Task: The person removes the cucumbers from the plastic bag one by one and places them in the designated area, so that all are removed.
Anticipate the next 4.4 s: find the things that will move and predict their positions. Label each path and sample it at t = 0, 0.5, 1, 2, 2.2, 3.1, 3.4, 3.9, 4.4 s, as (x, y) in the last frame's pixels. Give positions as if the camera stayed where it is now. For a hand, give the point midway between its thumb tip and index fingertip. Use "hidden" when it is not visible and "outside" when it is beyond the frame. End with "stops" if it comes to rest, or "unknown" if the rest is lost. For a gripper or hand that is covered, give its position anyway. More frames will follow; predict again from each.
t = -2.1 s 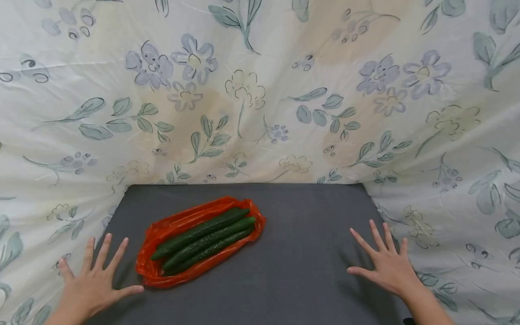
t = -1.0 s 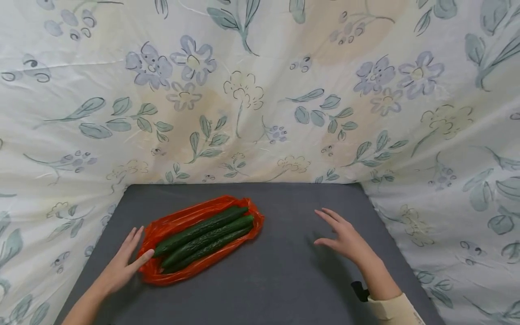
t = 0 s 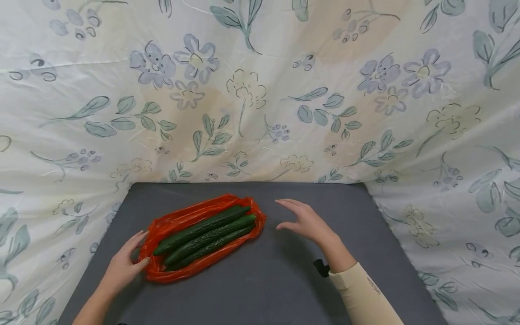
slender green cucumber: (202, 227) (202, 227) (202, 227) (202, 227) (202, 227) (200, 226) (199, 220) (219, 204) (246, 193)
right hand: (278, 216) (261, 214) (244, 211) (215, 221) (212, 225) (209, 223) (211, 217) (229, 203) (256, 195)

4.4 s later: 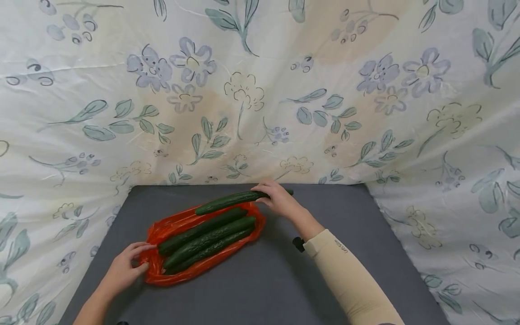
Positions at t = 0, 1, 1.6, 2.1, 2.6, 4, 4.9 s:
slender green cucumber: (245, 196) (288, 191) (306, 193) (313, 199) stops
right hand: (255, 197) (298, 192) (315, 195) (320, 200) (319, 203) (267, 197) (229, 214)

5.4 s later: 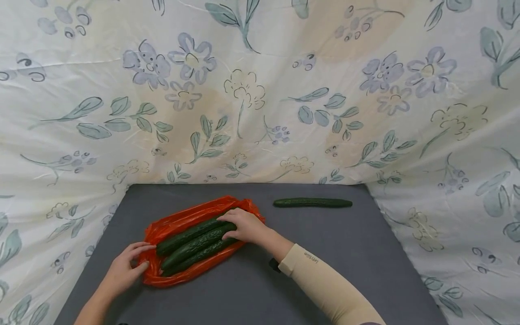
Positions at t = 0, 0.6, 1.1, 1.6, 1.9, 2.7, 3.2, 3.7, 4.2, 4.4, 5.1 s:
curved green cucumber with pale tip: (207, 238) (207, 238) (208, 237) (203, 231) (205, 222) (250, 194) (275, 193) (298, 198) (307, 208) (309, 206) (314, 209)
right hand: (220, 231) (222, 235) (221, 233) (217, 226) (222, 215) (264, 195) (286, 195) (309, 200) (320, 209) (321, 210) (325, 211)

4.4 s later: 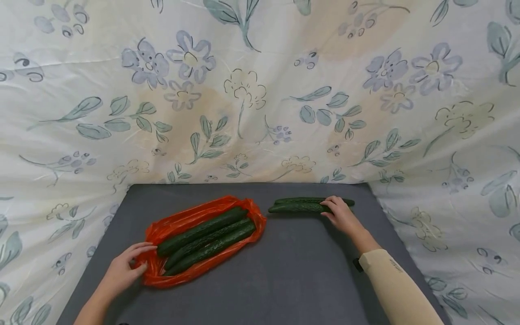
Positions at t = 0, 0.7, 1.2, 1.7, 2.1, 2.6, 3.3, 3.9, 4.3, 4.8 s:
right hand: (323, 210) (327, 211) (330, 212) (329, 208) (324, 202) (315, 196) (299, 194) (284, 193) (274, 193) (258, 198)

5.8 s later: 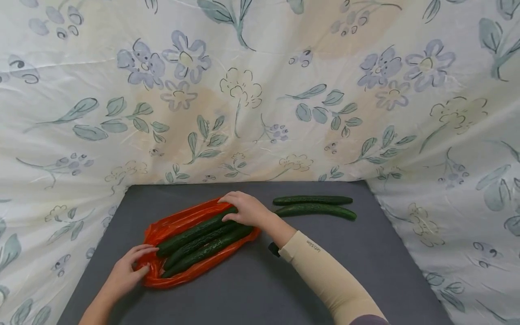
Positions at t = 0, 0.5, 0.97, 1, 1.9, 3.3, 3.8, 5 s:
long dark green cucumber: (202, 228) (202, 228) (202, 229) (202, 229) (203, 223) (231, 200) (253, 197) (303, 205)
right hand: (221, 213) (216, 220) (217, 223) (217, 223) (218, 213) (248, 196) (270, 196) (318, 206)

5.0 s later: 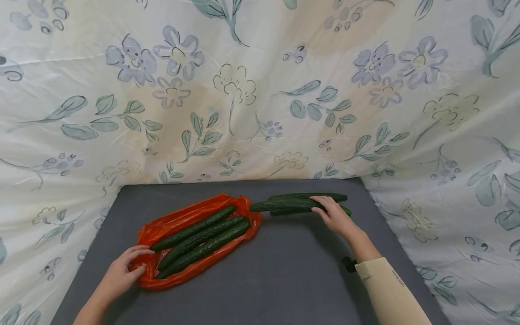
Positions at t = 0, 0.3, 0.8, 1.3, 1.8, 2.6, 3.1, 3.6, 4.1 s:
long dark green cucumber: (298, 202) (307, 207) (312, 216) stops
right hand: (313, 204) (324, 208) (331, 216) (331, 214) (328, 217) (317, 208) (304, 204) (286, 202) (266, 205)

